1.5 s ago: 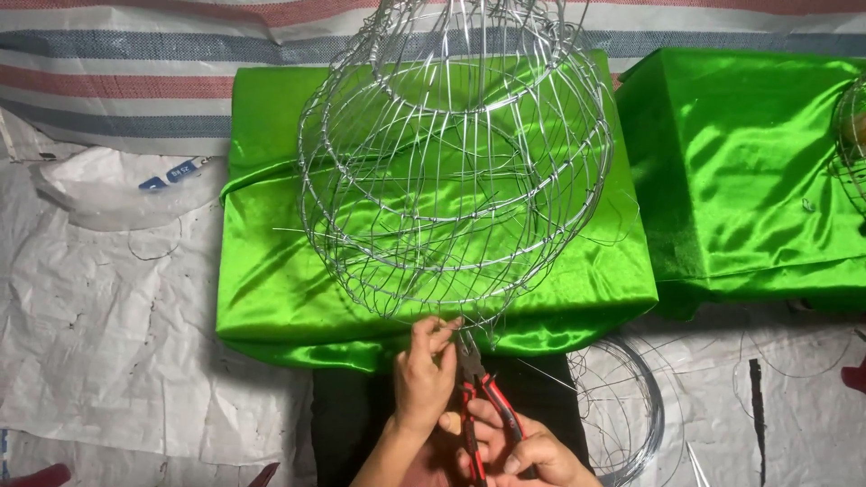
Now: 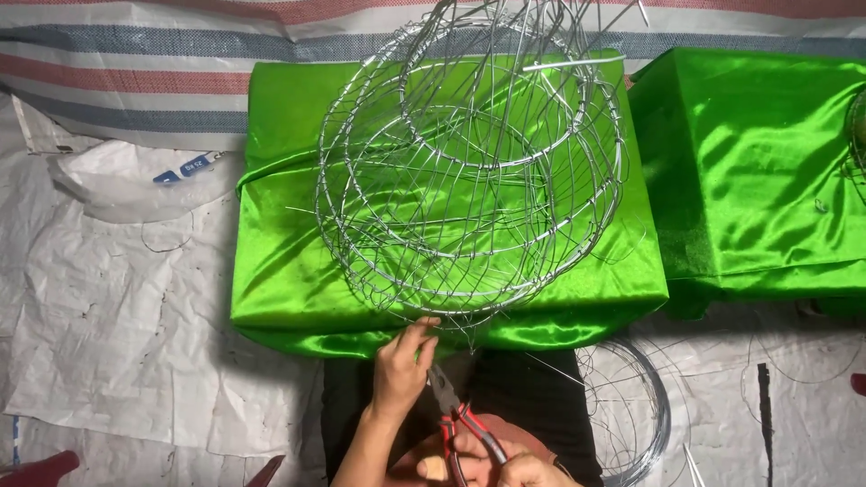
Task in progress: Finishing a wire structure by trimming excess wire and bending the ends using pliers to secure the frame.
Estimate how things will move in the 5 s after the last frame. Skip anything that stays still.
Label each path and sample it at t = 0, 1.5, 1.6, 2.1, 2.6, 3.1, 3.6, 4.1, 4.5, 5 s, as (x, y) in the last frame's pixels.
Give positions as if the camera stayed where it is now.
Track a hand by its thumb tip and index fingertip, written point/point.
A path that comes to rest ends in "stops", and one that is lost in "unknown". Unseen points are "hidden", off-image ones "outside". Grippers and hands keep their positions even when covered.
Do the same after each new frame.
red and black pliers: (460, 423) (481, 400) (485, 406) (498, 380) (480, 380) (478, 371) (472, 368) stops
left hand: (435, 340)/(432, 317) (459, 346)/(454, 325) (452, 346)/(447, 319) (450, 343)/(443, 314) (436, 344)/(429, 312) (435, 343)/(428, 318) stops
right hand: (503, 483)/(444, 426) (495, 458)/(464, 418) (508, 473)/(467, 422) (523, 438)/(483, 401) (506, 442)/(464, 399) (496, 430)/(459, 389) (488, 428)/(455, 392) (494, 425)/(462, 396) (491, 426)/(459, 397) (503, 415)/(472, 398)

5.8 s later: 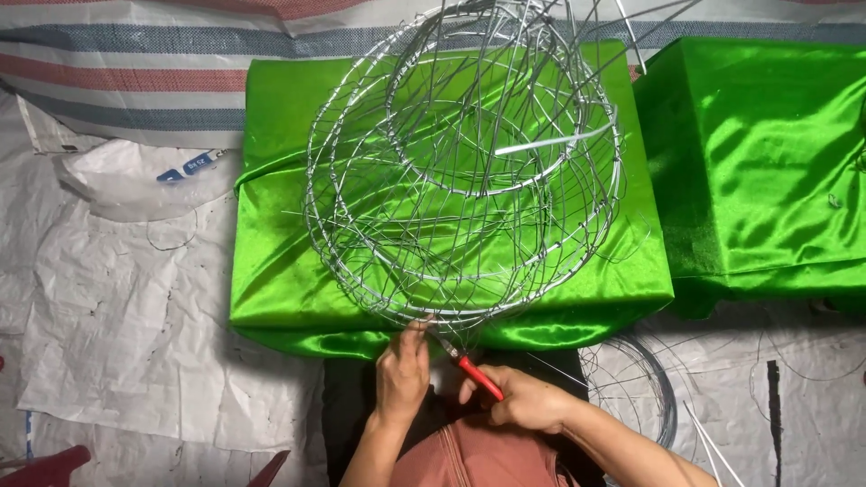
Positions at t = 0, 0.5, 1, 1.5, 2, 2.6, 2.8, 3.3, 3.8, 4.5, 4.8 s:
red and black pliers: (468, 367) (469, 361) (469, 359) (473, 364) (508, 391) (492, 411) (485, 381) (487, 362) (482, 372) (494, 364) (503, 365)
left hand: (424, 340)/(419, 319) (430, 344)/(412, 324) (429, 342)/(410, 327) (432, 348)/(405, 325) (424, 348)/(422, 329) (429, 339)/(434, 334) (428, 339)/(430, 334) (424, 343)/(429, 332) (426, 340)/(429, 331) (427, 345)/(422, 338) (420, 344)/(400, 338)
right hand: (497, 425)/(467, 406) (500, 412)/(472, 398) (502, 397)/(469, 399) (500, 408)/(466, 386) (527, 427)/(489, 396) (519, 432)/(479, 398) (496, 392)/(495, 372) (511, 376)/(491, 351) (493, 394)/(473, 365) (510, 374)/(496, 355) (513, 391)/(491, 356)

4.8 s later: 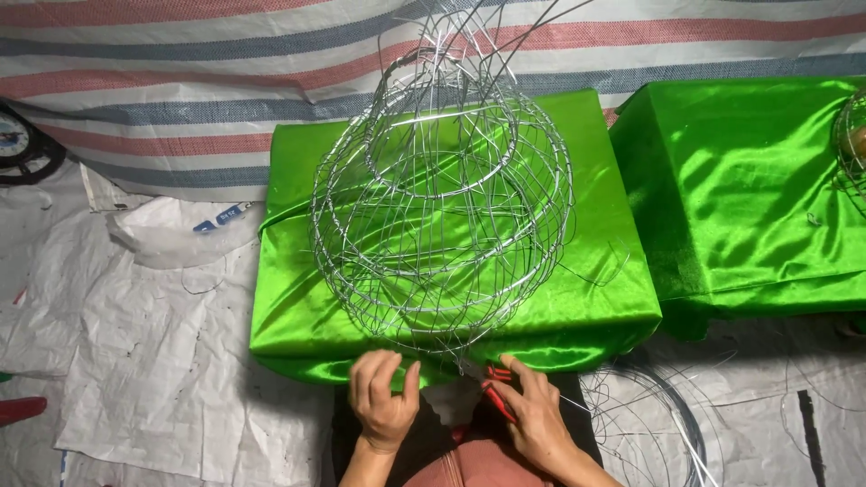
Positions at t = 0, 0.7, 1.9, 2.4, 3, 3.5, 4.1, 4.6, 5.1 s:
silver wire cage frame: (442, 203) (453, 209) (438, 172) (441, 172) (441, 172) (441, 172) (441, 172) (437, 179) (434, 168)
red and black pliers: (492, 383) (538, 369) (574, 245) (574, 253) stops
left hand: (415, 363)/(396, 357) (430, 150)/(402, 111) (400, 54)/(388, 89) unknown
right hand: (513, 415)/(489, 380) (556, 418)/(532, 366) (559, 280)/(572, 250) (545, 302)/(546, 281) (490, 359)/(482, 353) (477, 340)/(470, 325) (472, 354)/(465, 321) (463, 351)/(458, 310) (466, 346)/(456, 318)

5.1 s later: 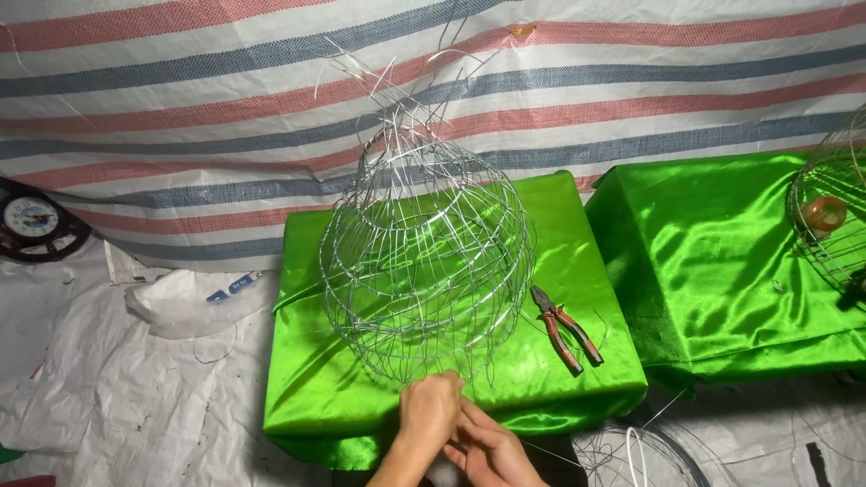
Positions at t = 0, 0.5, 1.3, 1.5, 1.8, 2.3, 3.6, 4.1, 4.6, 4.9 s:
left hand: (461, 378)/(455, 404) (464, 376)/(458, 398) (458, 374)/(456, 394) (459, 382)/(457, 382) (454, 389)/(454, 386) (463, 446)/(460, 402) outside outside outside outside
right hand: (462, 424)/(453, 394) (466, 428)/(470, 401) (458, 408)/(452, 376) (458, 394)/(448, 367) (456, 380)/(440, 365) (466, 390)/(451, 378) (480, 446)/(469, 429) stops

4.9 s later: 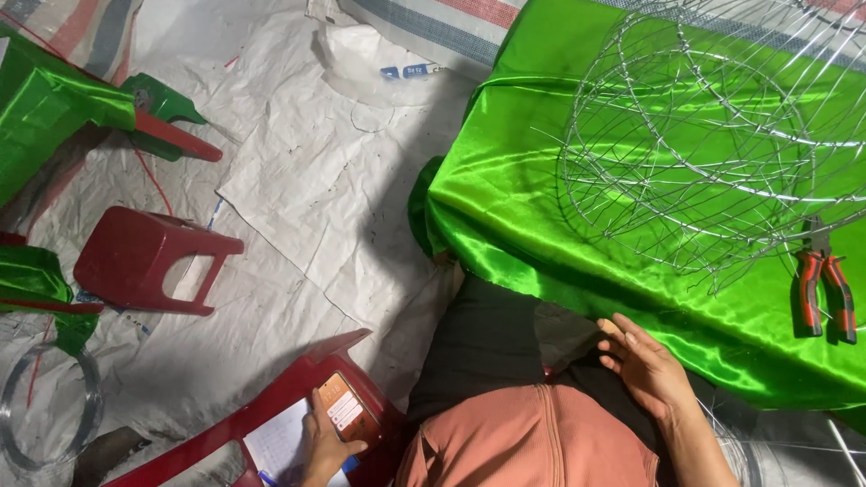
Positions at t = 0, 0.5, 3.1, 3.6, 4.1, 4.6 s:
right hand: (626, 336)/(612, 317) (628, 340)/(615, 320) (623, 346)/(609, 325) (675, 354)/(658, 328) (714, 299)/(709, 283) (701, 287)/(702, 266)

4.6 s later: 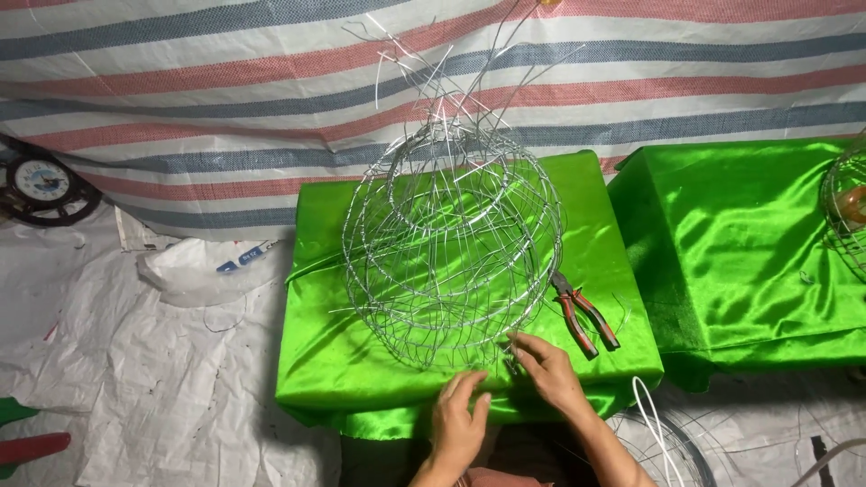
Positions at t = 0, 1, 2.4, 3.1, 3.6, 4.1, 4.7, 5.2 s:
left hand: (489, 398)/(487, 373) (484, 358)/(479, 333) (484, 319)/(477, 303) (481, 289)/(490, 274) (476, 289)/(488, 278) (475, 286)/(486, 280) (486, 289)/(486, 278) (479, 297)/(486, 272)
right hand: (517, 354)/(511, 334) (496, 340)/(516, 311) (500, 306)/(512, 280) (503, 294)/(507, 280) (494, 303)/(504, 286) (492, 308)/(491, 289) (495, 308)/(498, 288) (503, 273)/(503, 256)

